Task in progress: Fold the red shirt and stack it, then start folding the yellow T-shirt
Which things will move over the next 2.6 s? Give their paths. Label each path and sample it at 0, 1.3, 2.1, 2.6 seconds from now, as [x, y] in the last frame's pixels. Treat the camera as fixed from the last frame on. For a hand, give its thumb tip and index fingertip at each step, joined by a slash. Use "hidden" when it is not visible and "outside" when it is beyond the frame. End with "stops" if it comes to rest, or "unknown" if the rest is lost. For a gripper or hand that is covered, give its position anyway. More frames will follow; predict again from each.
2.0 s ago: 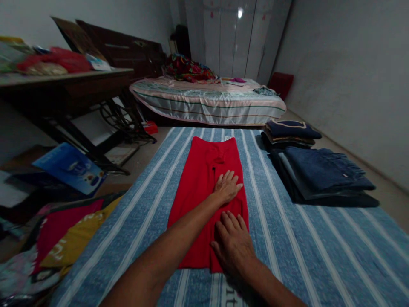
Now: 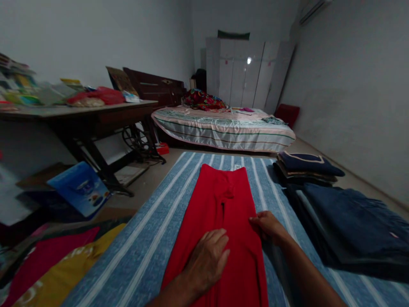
red shirt: [221, 229] [221, 212] stops
left hand: [224, 249]/[230, 240] [207, 183]/[206, 181] [200, 182]/[203, 179] [201, 181]/[203, 177]
right hand: [248, 219]/[255, 226] [247, 216]/[249, 225] [215, 199]/[212, 189] unknown

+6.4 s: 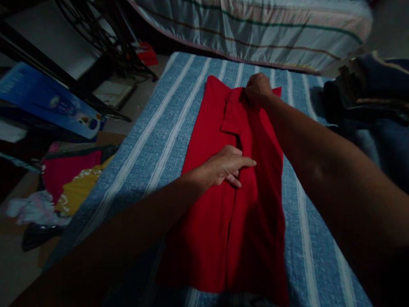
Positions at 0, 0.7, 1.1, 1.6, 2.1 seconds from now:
red shirt: [231, 175] [228, 174] [225, 167] [224, 170] [224, 170]
left hand: [255, 164]/[243, 164] [231, 220]/[230, 221] [226, 225]/[225, 209] [220, 227]/[222, 217] [221, 228]/[223, 226]
right hand: [246, 93]/[246, 93] [246, 92]/[243, 92] [243, 92]/[242, 87] [227, 117]/[227, 111] [247, 146]/[246, 143]

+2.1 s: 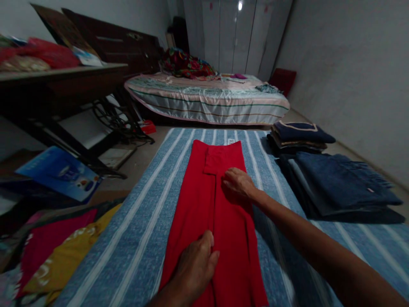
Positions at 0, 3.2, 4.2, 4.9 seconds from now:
left hand: [213, 253]/[214, 251] [241, 152]/[239, 147] [237, 157]/[234, 151] [227, 176]/[221, 166]

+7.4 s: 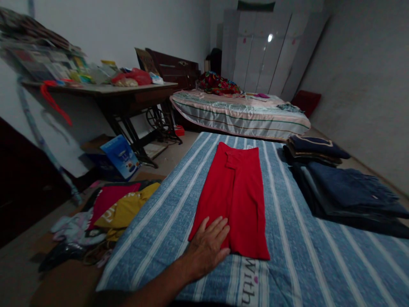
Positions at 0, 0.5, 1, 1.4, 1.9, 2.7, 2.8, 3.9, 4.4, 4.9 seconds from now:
red shirt: [233, 192] [233, 192] [233, 192] [233, 192] [234, 188] [234, 189] [234, 188] [233, 189] [235, 189] [233, 201]
left hand: [227, 250]/[232, 229] [225, 250]/[232, 228] [225, 251]/[231, 236] [217, 248]/[226, 241] [205, 249]/[227, 240] [210, 234]/[225, 226] [209, 233]/[224, 225] [199, 229]/[215, 225] [193, 218]/[214, 209] [205, 209]/[212, 213]

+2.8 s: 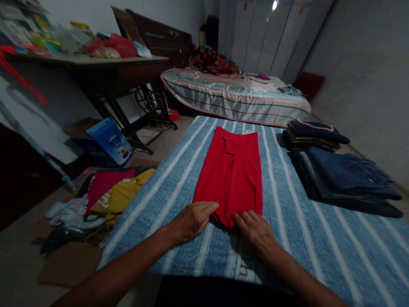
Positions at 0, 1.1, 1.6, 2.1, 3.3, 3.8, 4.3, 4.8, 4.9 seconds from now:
left hand: [206, 216]/[221, 209] [196, 213]/[213, 209] [189, 203]/[211, 194] [202, 194]/[209, 198] [215, 143]/[213, 143] [216, 144]/[213, 144] [215, 147]/[212, 149] [211, 160]/[208, 163] [211, 160]/[208, 163]
right hand: [240, 225]/[233, 218] [244, 221]/[234, 211] [266, 215]/[250, 207] [260, 199]/[259, 206] [242, 151]/[243, 153] [241, 150]/[243, 152] [246, 146]/[248, 145] [254, 151]/[257, 150] [254, 153]/[257, 152]

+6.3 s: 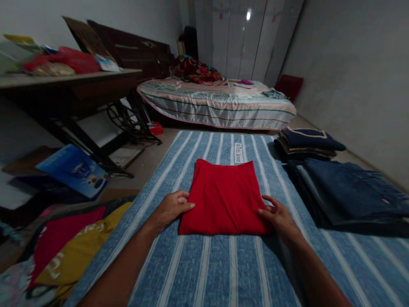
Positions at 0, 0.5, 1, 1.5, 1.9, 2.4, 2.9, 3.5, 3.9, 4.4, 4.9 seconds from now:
left hand: [196, 205]/[193, 200] [185, 236]/[188, 226] [173, 224]/[182, 222] [177, 227]/[184, 221] [175, 226]/[182, 222] [182, 219]/[190, 215] [232, 215]/[231, 198] [222, 214]/[217, 195] [213, 209]/[206, 193] unknown
right hand: [257, 209]/[261, 198] [269, 236]/[269, 213] [274, 231]/[273, 208] [270, 232]/[270, 216] [272, 228]/[274, 216] [269, 231]/[265, 219] [260, 228]/[253, 217] [236, 225]/[241, 208] [232, 212]/[238, 196] stops

